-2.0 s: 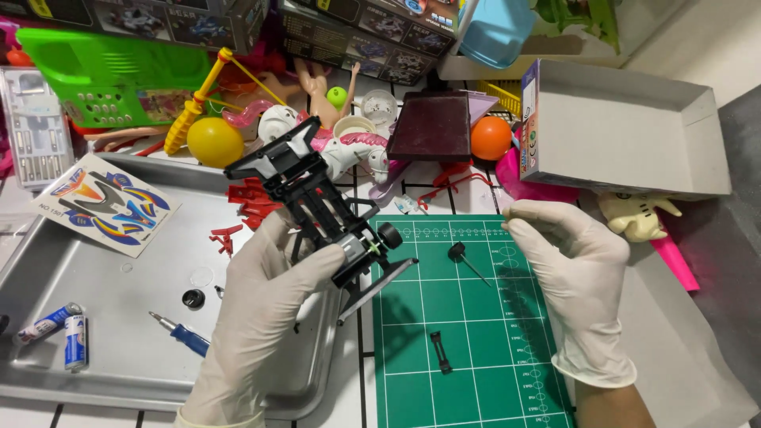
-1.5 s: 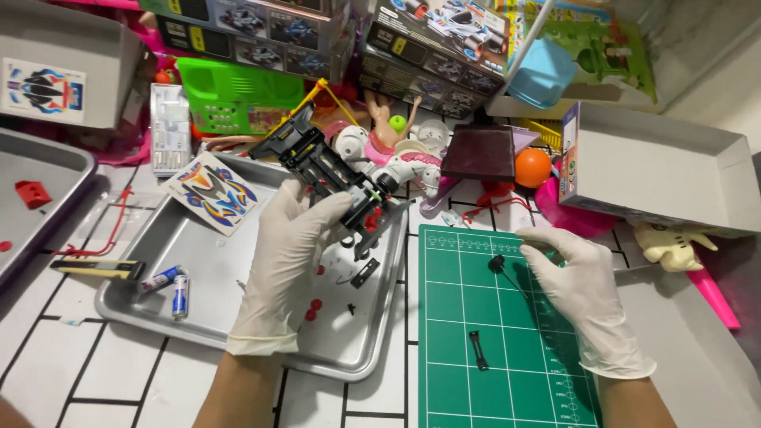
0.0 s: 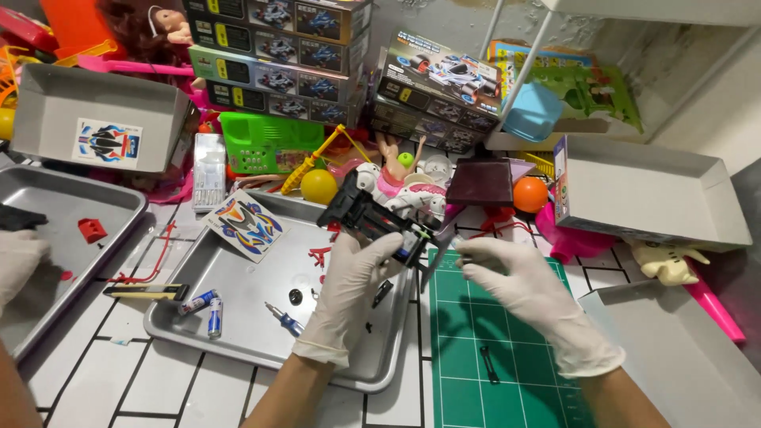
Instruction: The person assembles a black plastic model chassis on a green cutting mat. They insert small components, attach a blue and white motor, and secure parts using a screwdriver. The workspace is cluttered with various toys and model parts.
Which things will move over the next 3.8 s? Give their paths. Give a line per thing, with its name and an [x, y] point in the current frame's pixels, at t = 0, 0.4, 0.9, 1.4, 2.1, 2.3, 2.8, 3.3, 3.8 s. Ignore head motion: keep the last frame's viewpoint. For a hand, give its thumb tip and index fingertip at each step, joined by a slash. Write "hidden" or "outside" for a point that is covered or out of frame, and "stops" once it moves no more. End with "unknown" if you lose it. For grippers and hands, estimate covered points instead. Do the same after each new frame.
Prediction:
black model car chassis with motor: [380, 222] [431, 267] [476, 293] [472, 349] [452, 316] stops
small black wheel: hidden [491, 295] [535, 282] [507, 310] [516, 285] [501, 290] [494, 296] stops
left hand: [413, 233]/[396, 213] [457, 275]/[441, 257] [437, 251]/[465, 277] [492, 323]/[491, 327] [466, 278]/[453, 262] [466, 279]/[456, 264] [459, 284]/[451, 275] stops
right hand: [465, 271]/[451, 249] [497, 301]/[479, 287] [540, 281]/[519, 279] [512, 312]/[491, 312] [517, 298]/[511, 273] [505, 302]/[496, 279] [503, 298]/[490, 286] stops

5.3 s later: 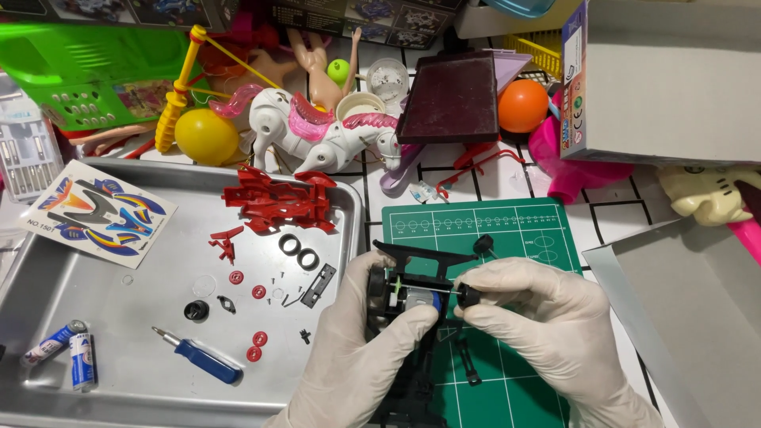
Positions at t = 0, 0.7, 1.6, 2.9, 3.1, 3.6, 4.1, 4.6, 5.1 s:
black model car chassis with motor: [416, 335] [417, 339] [422, 337] [452, 338] [449, 334] [448, 350] [450, 354] [458, 359] [456, 362]
small black wheel: [467, 296] [464, 302] [471, 297] [490, 288] [494, 288] [496, 305] [494, 307] [498, 315] [497, 319]
left hand: [430, 307]/[414, 266] [424, 309]/[418, 286] [388, 287]/[422, 275] [414, 305]/[437, 295] [391, 285]/[417, 275] [390, 284]/[414, 290] [385, 285]/[414, 294] [399, 295]/[419, 305] [400, 300]/[418, 307]
right hand: [467, 316]/[472, 283] [461, 318]/[467, 287] [469, 313]/[474, 285] [486, 293]/[493, 273] [493, 297]/[502, 274] [496, 322]/[499, 285] [493, 325]/[489, 285] [491, 326]/[498, 291] [488, 331]/[496, 298]

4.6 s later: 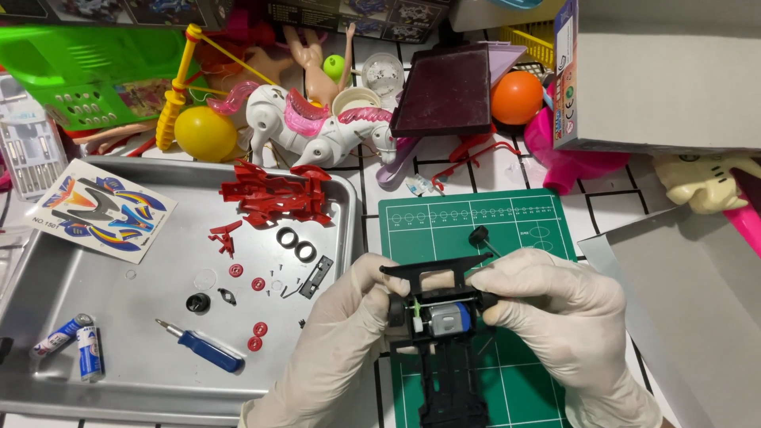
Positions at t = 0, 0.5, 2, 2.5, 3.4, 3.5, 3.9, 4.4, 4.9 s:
black model car chassis with motor: [446, 345] [444, 348] [440, 342] [428, 326] stops
small black wheel: [486, 303] [486, 307] [481, 295] [473, 280] [472, 280] [473, 281] [479, 279] [476, 286] [477, 290]
left hand: [386, 283]/[407, 293] [387, 288]/[407, 295] [376, 271]/[403, 287] [419, 311]/[388, 258] [419, 309]/[390, 259] [420, 310]/[390, 266] [405, 293]/[408, 264] stops
right hand: [480, 314]/[486, 279] [476, 319]/[485, 287] [482, 309]/[478, 279] [472, 299]/[476, 257] [488, 288]/[494, 260] [481, 293]/[493, 268] [473, 294]/[475, 263] [470, 304]/[473, 268] [467, 308]/[473, 272]

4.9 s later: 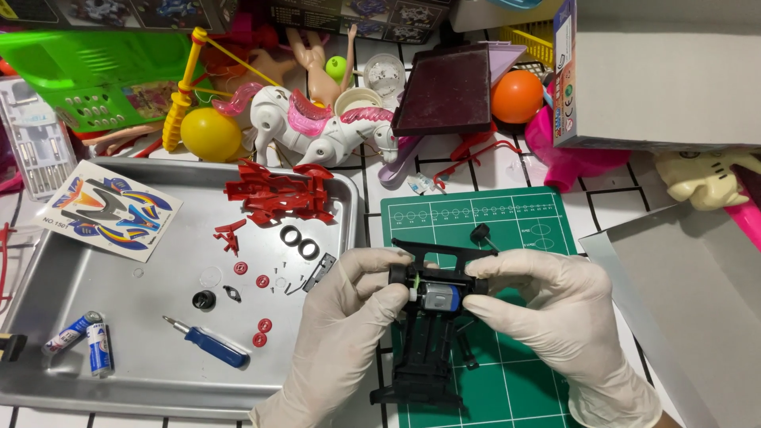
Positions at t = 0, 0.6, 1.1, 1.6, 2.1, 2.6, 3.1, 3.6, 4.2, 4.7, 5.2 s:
left hand: [403, 286]/[407, 262] [405, 288]/[407, 263] [422, 301]/[407, 244] [419, 300]/[404, 250] [418, 301]/[402, 250] [418, 301]/[402, 249] [401, 288]/[408, 257] [405, 291]/[410, 261] [405, 291]/[412, 259] [399, 285]/[404, 254] [402, 289]/[410, 257]
right hand: [468, 304]/[474, 268] [469, 307]/[477, 269] [470, 301]/[478, 259] [481, 293]/[487, 257] [479, 293]/[486, 258] [478, 296]/[482, 259] [473, 298]/[477, 262] [475, 299]/[479, 265] [482, 291]/[480, 259] [482, 293]/[479, 257] [477, 294]/[477, 261]

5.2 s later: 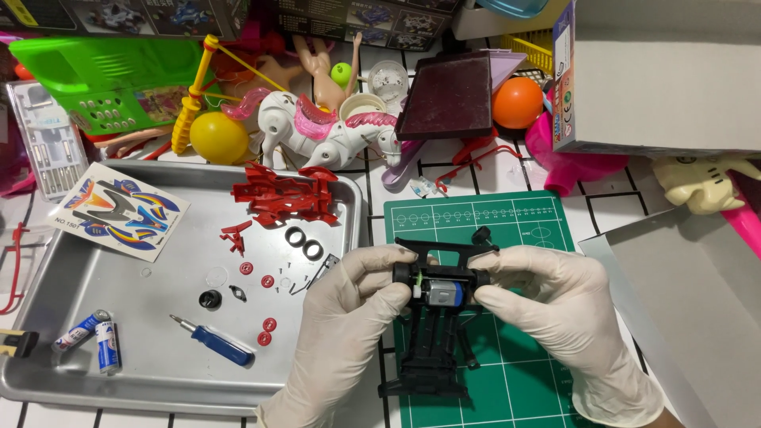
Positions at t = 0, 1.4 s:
black model car chassis with motor: [434, 320] [294, 240]
small black wheel: [480, 279] [314, 172]
left hand: [405, 288]/[412, 258] [266, 211]/[289, 187]
right hand: [478, 294]/[479, 262] [510, 273]/[511, 238]

